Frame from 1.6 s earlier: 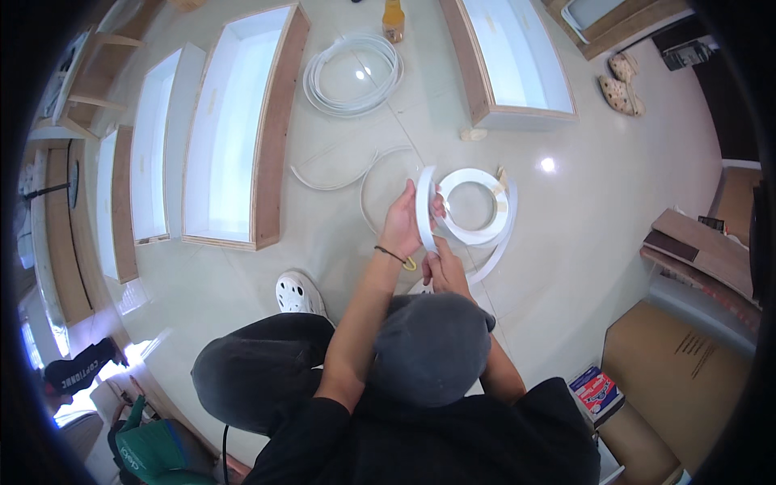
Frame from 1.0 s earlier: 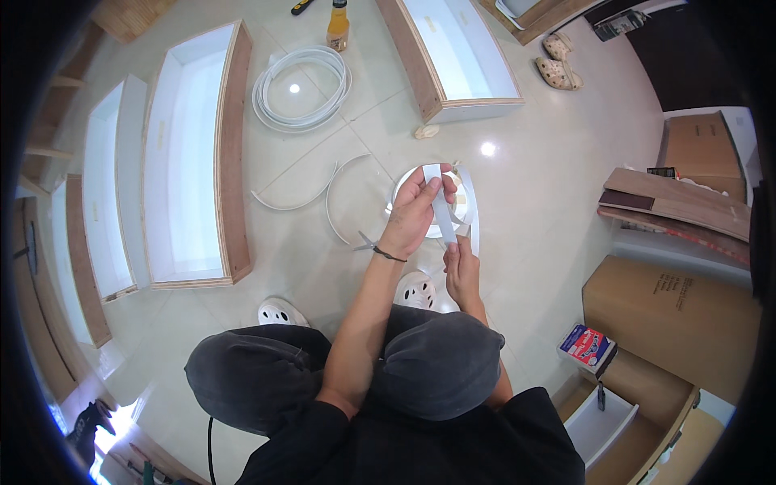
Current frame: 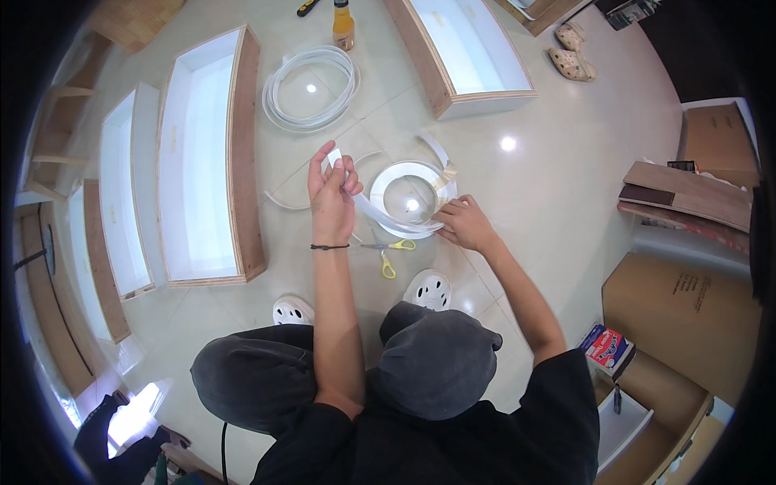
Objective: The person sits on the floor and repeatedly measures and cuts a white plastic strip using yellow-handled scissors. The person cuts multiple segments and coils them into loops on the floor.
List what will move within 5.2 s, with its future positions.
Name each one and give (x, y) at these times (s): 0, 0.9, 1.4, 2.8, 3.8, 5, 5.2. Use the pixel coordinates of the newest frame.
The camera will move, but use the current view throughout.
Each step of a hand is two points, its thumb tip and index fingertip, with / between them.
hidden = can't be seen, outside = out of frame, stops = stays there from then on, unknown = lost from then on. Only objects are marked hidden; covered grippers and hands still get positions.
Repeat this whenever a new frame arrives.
flat roll of white edge banding: (409, 198) (471, 166) (449, 170) (444, 166) (434, 167) stops
long white plastic strip: (386, 223) (335, 212) (289, 166) (268, 209) (259, 196) (257, 217) (265, 220)
left hand: (341, 160)/(333, 142) (185, 171)/(181, 156) (152, 123)/(160, 114) (123, 230)/(115, 217) (113, 195)/(111, 190) (121, 241)/(120, 235) (119, 252)/(118, 247)
right hand: (441, 235)/(434, 216) (464, 231)/(474, 229) (431, 204)/(433, 203) (397, 211)/(398, 206) (400, 210)/(408, 206) (403, 218)/(407, 211) (392, 215)/(401, 211)

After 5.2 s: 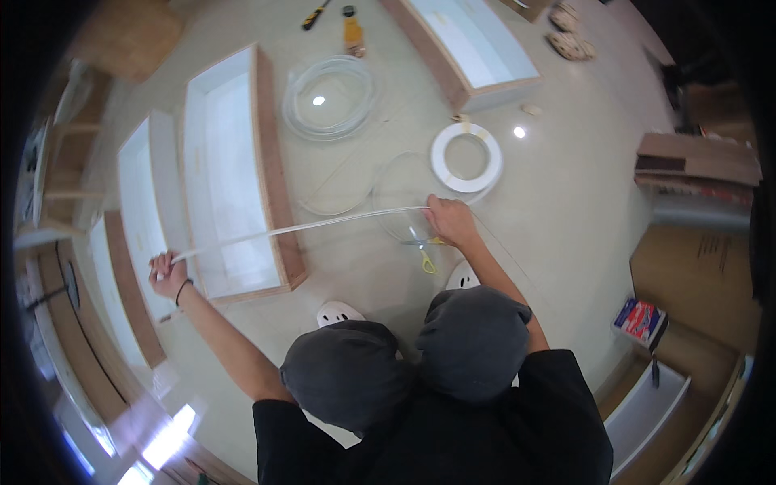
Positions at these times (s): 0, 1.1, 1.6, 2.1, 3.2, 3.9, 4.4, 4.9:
yellow-handled scissors: (424, 249) (424, 249) (424, 249) (424, 249) (424, 249) (422, 248) (436, 261) (433, 275)
flat roll of white edge banding: (466, 158) (463, 160) (464, 156) (439, 159) (422, 158) (419, 157) stops
long white plastic strip: (303, 226) (315, 231) (325, 260) (375, 290) (352, 301) (380, 240) (364, 221) (374, 217)
left hand: (151, 270)/(150, 265) (153, 287)/(152, 287) (185, 324)/(188, 330) (237, 372)/(235, 376) (395, 245)/(389, 255) (389, 231)/(381, 252) (396, 237)/(390, 260) (393, 243)/(387, 265)
right hand: (427, 210)/(435, 206) (428, 201)/(437, 200) (427, 216)/(437, 212) (398, 264)/(408, 253) (387, 279)/(384, 266) (431, 266)/(436, 240) (444, 275)/(442, 259) (427, 293)/(420, 278)

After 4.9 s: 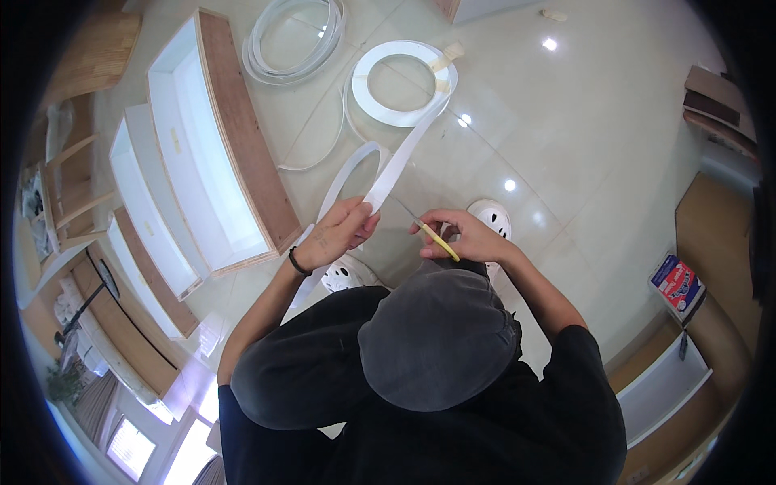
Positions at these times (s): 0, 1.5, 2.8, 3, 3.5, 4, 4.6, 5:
yellow-handled scissors: (428, 232) (404, 233) (393, 253) (403, 250) (459, 185) (392, 157) (435, 155) (334, 109)
long white plastic strip: (343, 173) (350, 181) (350, 202) (349, 209) (351, 214) (352, 219) (327, 219) (327, 219)
long white plastic strip: hidden hidden hidden (404, 236) (311, 251) (305, 183) (181, 335) (157, 324)
short curved white strip offcut: (344, 101) (344, 101) (344, 101) (344, 101) (344, 101) (344, 101) (362, 110) (300, 156)
left hand: (371, 202)/(368, 227) (381, 213)/(382, 240) (404, 237)/(395, 261) (406, 234)/(395, 258) (269, 239)/(290, 256) (318, 211)/(322, 226) (110, 265)/(127, 262) (70, 255)/(92, 247)
right hand: (422, 255)/(415, 233) (410, 258)/(413, 234) (417, 272)/(438, 248) (425, 265)/(447, 246) (454, 196)/(466, 171) (411, 155)/(412, 146) (422, 149)/(429, 137) (340, 111)/(347, 100)

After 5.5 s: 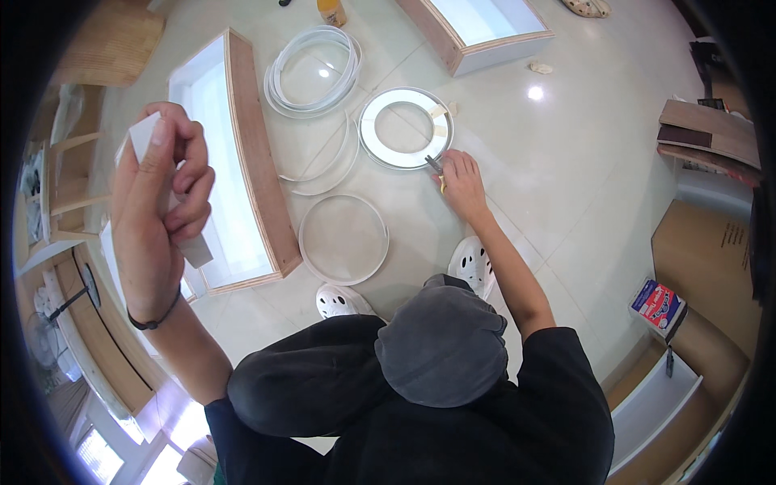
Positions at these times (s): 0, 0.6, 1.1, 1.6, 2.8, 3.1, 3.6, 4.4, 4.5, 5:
yellow-handled scissors: (438, 172) (425, 155) (415, 252) (378, 249) (478, 199) (481, 204) (443, 172) (470, 168) (466, 162) (390, 212)
flat roll of white edge banding: (405, 127) (415, 118) (413, 175) (414, 185) (398, 202) (392, 208) (403, 180) (393, 233) (390, 235) (392, 187)
long white plastic strip: (194, 249) (200, 184) (331, 184) (367, 105) (364, 214) (347, 198) (334, 190) (366, 176) (362, 174) (322, 234)
left hand: (161, 116)/(191, 133) (195, 150)/(221, 156) (301, 140)/(322, 142) (302, 143)/(321, 108) (381, 227)/(385, 197) (337, 226)/(374, 204) (335, 202)/(361, 207) (376, 193)/(366, 191) (376, 189)/(366, 188) (253, 101)/(274, 133)
right hand: (437, 177)/(445, 165) (431, 162)/(435, 158) (385, 216)/(404, 230) (349, 199)/(362, 201) (381, 215)/(454, 191) (359, 215)/(437, 206) (348, 199)/(410, 180) (384, 183)/(441, 174) (379, 177)/(435, 168) (359, 241)/(383, 217)

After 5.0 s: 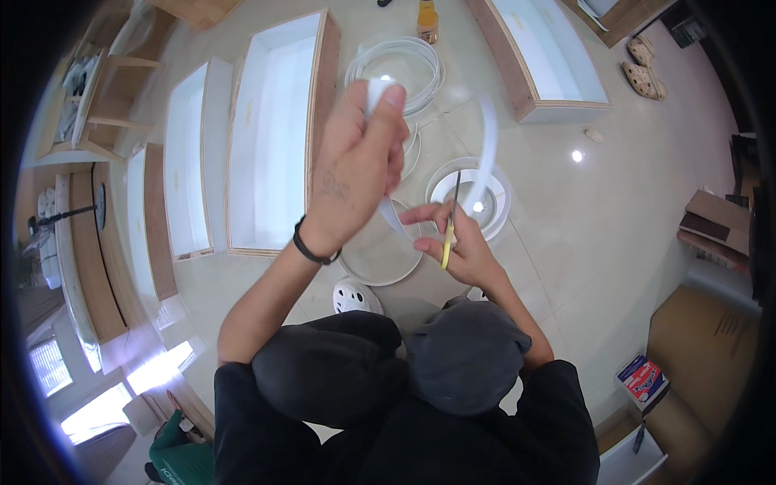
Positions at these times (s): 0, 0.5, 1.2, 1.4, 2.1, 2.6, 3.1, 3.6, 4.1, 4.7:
yellow-handled scissors: (451, 224) (455, 257) (465, 240) (469, 229) (479, 231) (459, 200) (396, 188) (384, 199) (421, 232) (431, 292)
flat roll of white edge banding: (468, 202) (466, 206) (455, 208) (453, 209) (454, 209) (452, 211) (450, 213) (456, 209) (427, 215) (458, 208)
long white plastic strip: (398, 223) (411, 182) (363, 158) (356, 159) (340, 193) (287, 219) (204, 198) (231, 203) (218, 220) (267, 259)
left hand: (396, 86)/(397, 120) (343, 37)/(350, 75) (224, 48)/(235, 68) (220, 65)/(227, 78) (186, 96)/(189, 112) (108, 218)/(111, 235) (37, 251)/(37, 264) (62, 273)/(62, 267) (47, 137)/(49, 127) (136, 165)/(135, 173)
right hand: (415, 243)/(443, 227) (438, 241)/(451, 235) (473, 241)/(465, 209) (486, 230)/(473, 200) (477, 220)/(474, 202) (445, 202)/(448, 183) (372, 202)/(376, 190) (363, 209)/(366, 203) (403, 249)/(399, 246) (426, 291)/(419, 267)

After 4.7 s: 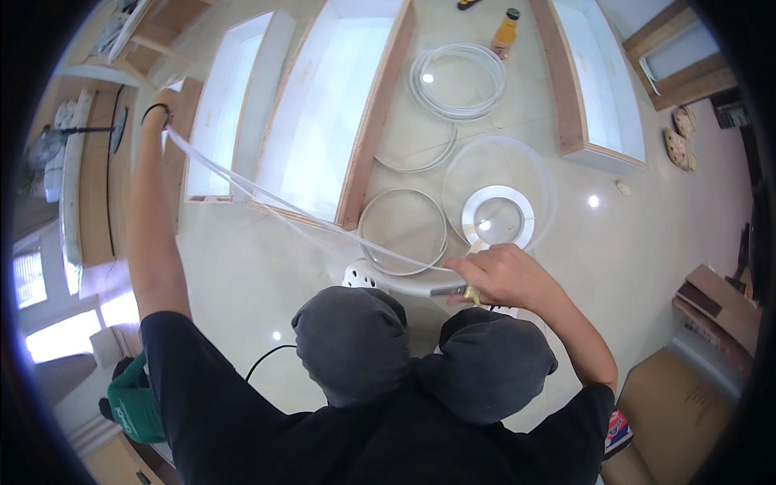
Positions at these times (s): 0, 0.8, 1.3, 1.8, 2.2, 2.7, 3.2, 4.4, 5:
yellow-handled scissors: (461, 292) (489, 276) (521, 236) (509, 247) (494, 238) (495, 242) (483, 233) (490, 227) (473, 220)
flat roll of white edge banding: (497, 221) (494, 218) (486, 224) (441, 224) (427, 224) (419, 221) (452, 208) (431, 221) (495, 211)
long white plastic strip: (297, 221) (300, 206) (324, 174) (299, 170) (287, 173) (287, 173) (305, 186) (285, 172) (333, 229)
left hand: (176, 91)/(173, 99) (158, 160)/(162, 157) (173, 139)/(174, 132) (189, 132)/(179, 130) (188, 143)/(184, 140) (191, 147)/(188, 144) (190, 154)/(187, 149) (179, 145)/(174, 138) (206, 204)/(213, 198)
right hand: (456, 291)/(456, 266) (471, 252)/(458, 236) (508, 238)/(510, 227) (483, 249)/(485, 238) (471, 245)/(469, 233) (473, 247)/(462, 223) (464, 244)/(464, 238) (465, 238)/(456, 220) (472, 242)/(448, 228)

